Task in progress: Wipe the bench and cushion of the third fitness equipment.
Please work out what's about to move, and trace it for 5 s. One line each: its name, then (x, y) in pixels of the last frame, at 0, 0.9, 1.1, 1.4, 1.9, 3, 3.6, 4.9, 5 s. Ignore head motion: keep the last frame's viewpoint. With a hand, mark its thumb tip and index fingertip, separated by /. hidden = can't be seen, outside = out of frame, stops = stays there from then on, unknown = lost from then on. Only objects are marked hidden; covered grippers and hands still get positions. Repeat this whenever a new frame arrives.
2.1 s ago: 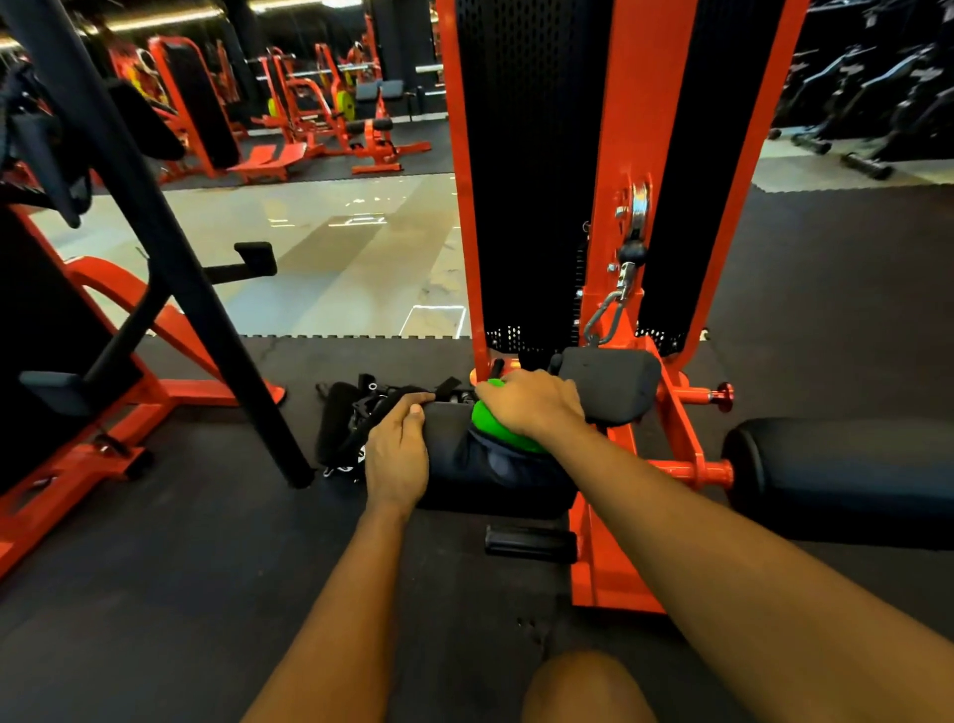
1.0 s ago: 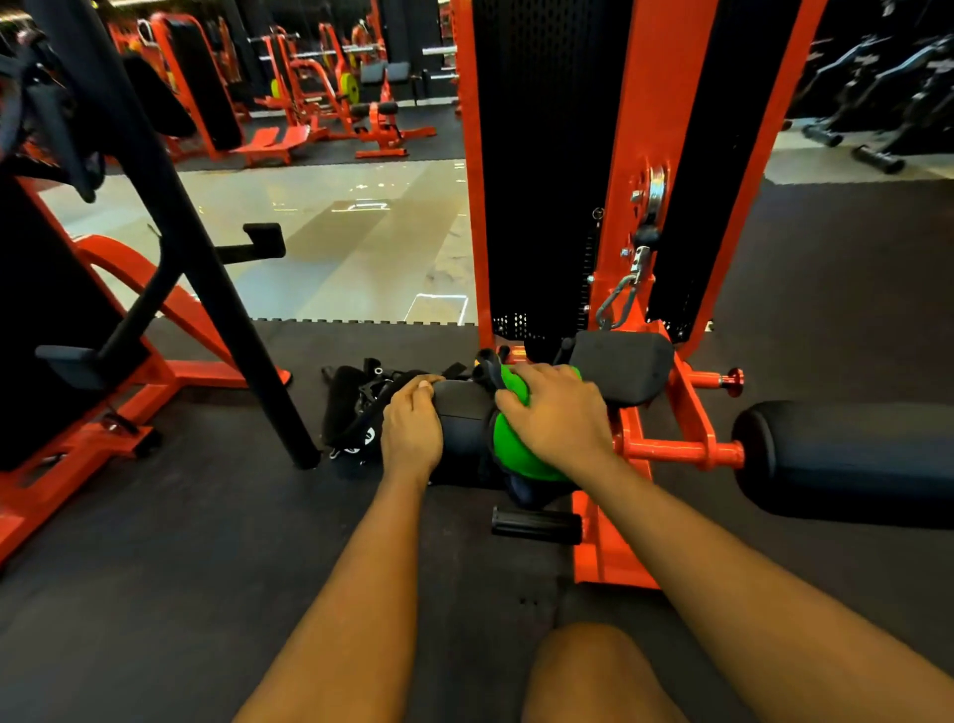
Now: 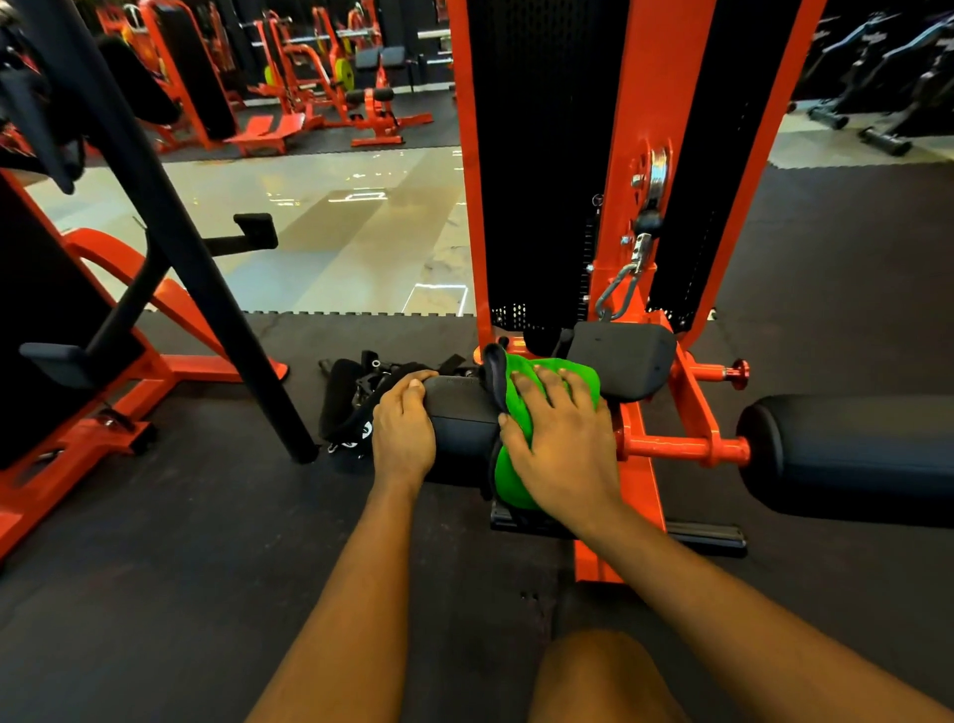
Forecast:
green microfiber cloth: (540, 429) (497, 430) (495, 427) (453, 416) (459, 419) (453, 408) (455, 407) (517, 446) (544, 449)
left hand: (413, 383)/(442, 378) (554, 393)/(494, 376) (532, 395)/(494, 377) (471, 390)/(454, 366) (475, 379)/(459, 361) (485, 365)/(470, 364) (499, 362)/(476, 366) (542, 431)/(511, 408) (553, 411)/(534, 399)
right hand: (507, 413)/(520, 382) (567, 383)/(549, 394) (568, 382)/(550, 385) (566, 381)/(553, 389) (568, 389)/(560, 389) (584, 393)/(570, 383) (579, 407)/(571, 389) (588, 389)/(574, 391) (618, 373)/(596, 376)

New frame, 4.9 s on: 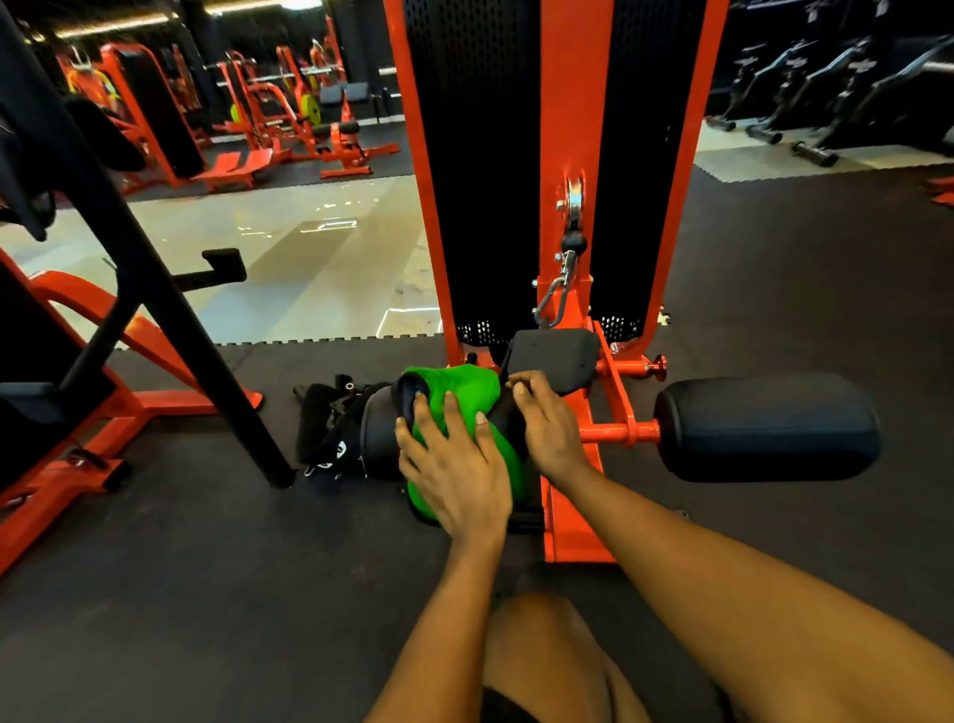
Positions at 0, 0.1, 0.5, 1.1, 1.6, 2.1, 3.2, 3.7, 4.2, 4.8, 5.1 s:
green microfiber cloth: (459, 440) (480, 439) (482, 440) (481, 413) (481, 433) (482, 411) (483, 423) (474, 423) (416, 414) (412, 405) (411, 424)
left hand: (478, 424)/(453, 408) (484, 405)/(472, 399) (374, 374)/(376, 385) (375, 387)/(384, 386) (370, 398)/(387, 394) (372, 398)/(384, 385) (359, 411)/(371, 393) (411, 376)/(406, 386) (428, 386)/(413, 382) (448, 365)/(434, 371) (433, 422)/(422, 397)
right hand: (517, 386)/(510, 390) (542, 371)/(526, 375) (422, 409)/(459, 377) (434, 375)/(440, 384) (415, 417)/(435, 380) (426, 376)/(440, 373) (429, 392)/(445, 378) (523, 370)/(510, 356) (549, 410)/(513, 389) (535, 415)/(511, 392) (513, 400)/(504, 387)

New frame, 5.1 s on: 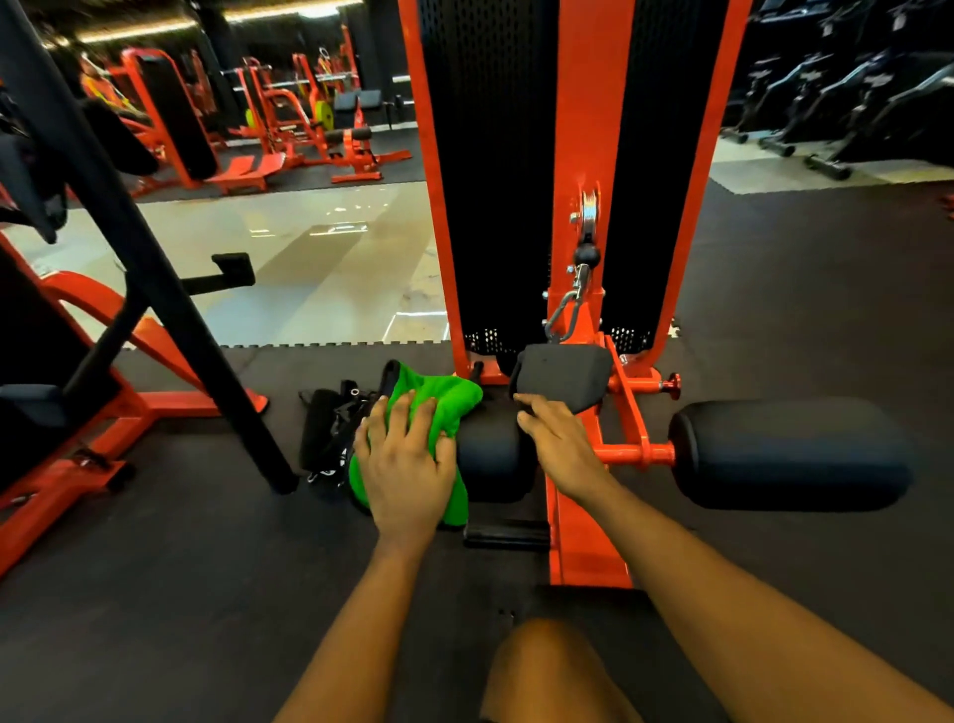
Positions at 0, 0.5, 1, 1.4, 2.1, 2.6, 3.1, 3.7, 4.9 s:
green microfiber cloth: (417, 440) (414, 428) (424, 442) (462, 441) (427, 436) (406, 428) (424, 438) (460, 446) (451, 428)
left hand: (440, 438)/(428, 412) (445, 383)/(434, 386) (454, 419)/(438, 404) (496, 441)/(478, 411) (451, 409)/(434, 398) (429, 390)/(421, 384) (451, 412)/(433, 396) (487, 439)/(468, 410) (487, 386)/(476, 384)
right hand: (523, 417)/(514, 403) (524, 416)/(517, 401) (525, 429)/(514, 400) (530, 439)/(532, 410) (528, 436)/(528, 419) (526, 432)/(519, 404) (521, 435)/(521, 406) (523, 437)/(523, 414) (524, 442)/(529, 416)

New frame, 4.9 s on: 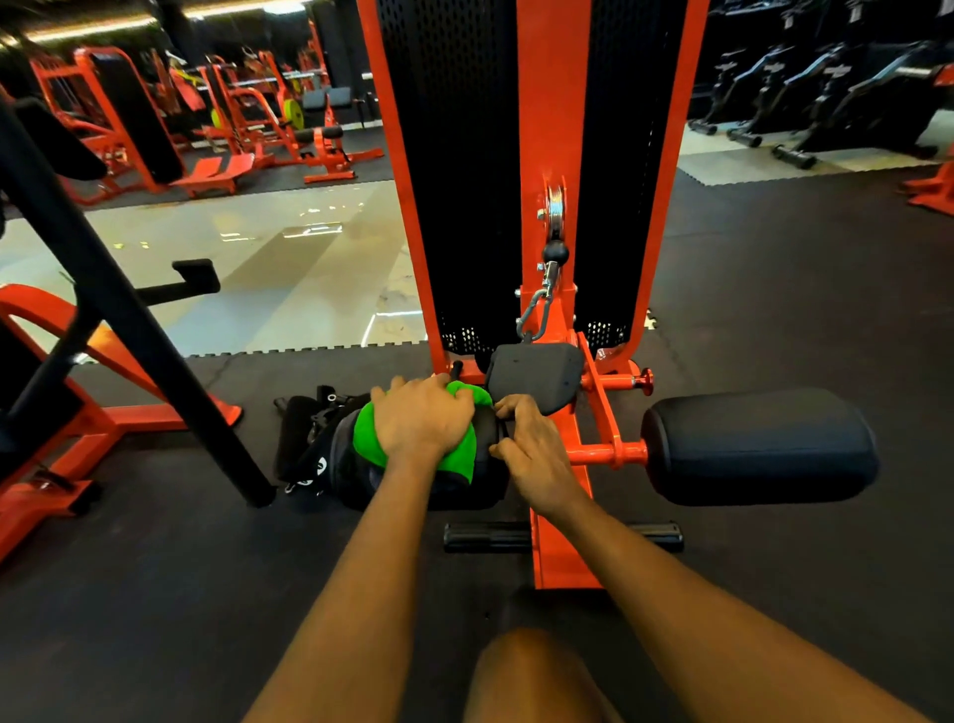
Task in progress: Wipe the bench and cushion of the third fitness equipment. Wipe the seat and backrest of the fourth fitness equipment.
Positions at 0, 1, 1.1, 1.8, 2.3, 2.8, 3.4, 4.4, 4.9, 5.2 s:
green microfiber cloth: (420, 435) (481, 514) (487, 516) (743, 568) (925, 466) outside hidden hidden hidden hidden
left hand: (456, 391)/(445, 389) (469, 482)/(481, 453) (475, 487)/(487, 453) (709, 448)/(722, 432) (909, 361)/(904, 348) outside unknown
right hand: (495, 447)/(500, 419) (536, 458)/(508, 416) (549, 453)/(525, 432) (792, 466)/(852, 487) outside outside unknown

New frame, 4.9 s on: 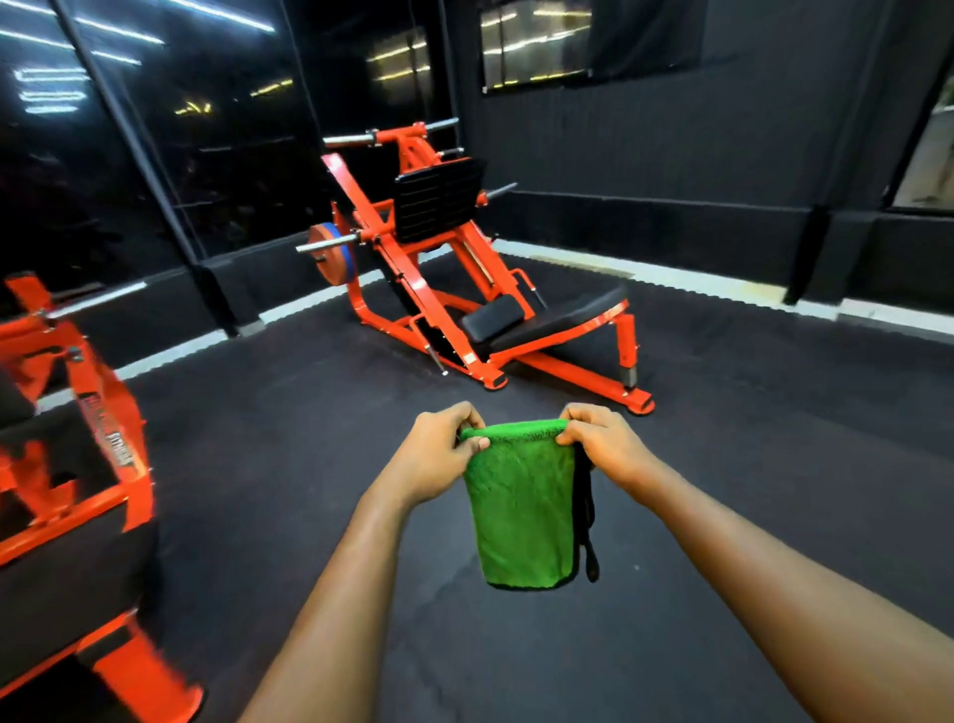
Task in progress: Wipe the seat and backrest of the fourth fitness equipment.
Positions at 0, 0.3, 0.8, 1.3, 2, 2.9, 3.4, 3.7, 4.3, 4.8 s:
green microfiber cloth: (525, 504) (608, 366) (681, 276) (694, 234) (684, 202) (620, 214) (621, 219) (616, 228) (610, 241) (608, 278)
left hand: (489, 432)/(486, 429) (582, 326)/(581, 321) (662, 249)/(661, 244) (675, 220)/(674, 217) (666, 195)/(665, 193) (609, 217)/(608, 216) (622, 222)/(623, 220) (619, 232)/(622, 229) (617, 245)/(619, 242) (620, 282)/(620, 283)
right hand: (565, 431)/(569, 434) (643, 324)/(646, 332) (706, 247)/(710, 252) (707, 217)/(710, 218) (686, 189)/(690, 187) (614, 207)/(614, 205) (612, 216)/(610, 214) (606, 226)/(605, 225) (600, 239)/(599, 239) (614, 277)/(603, 281)

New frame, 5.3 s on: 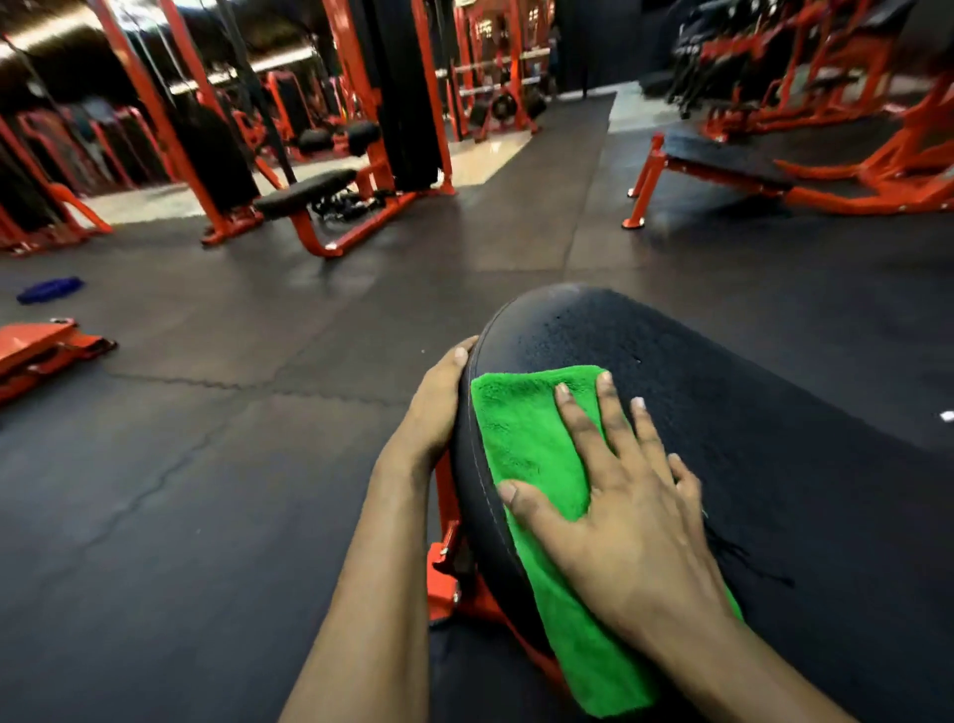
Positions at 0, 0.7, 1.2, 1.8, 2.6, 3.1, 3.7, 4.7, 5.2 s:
green microfiber cloth: (574, 522) (564, 533) (523, 404) (535, 379) (540, 432) (556, 313) (571, 391) (594, 305) (562, 358)
left hand: (469, 353)/(500, 345) (455, 411)/(461, 374) (451, 417)/(457, 373) (439, 422)/(452, 381) (418, 357)/(445, 352) (452, 317)/(478, 328) (448, 322)/(472, 333) (456, 327)/(485, 333) (439, 317)/(447, 329)
right hand: (508, 486)/(568, 375) (509, 490)/(532, 402) (482, 363)/(492, 309) (510, 355)/(506, 310) (490, 383)/(488, 324) (532, 291)/(535, 280) (525, 353)/(517, 307) (568, 282)/(571, 264) (518, 334)/(500, 302)

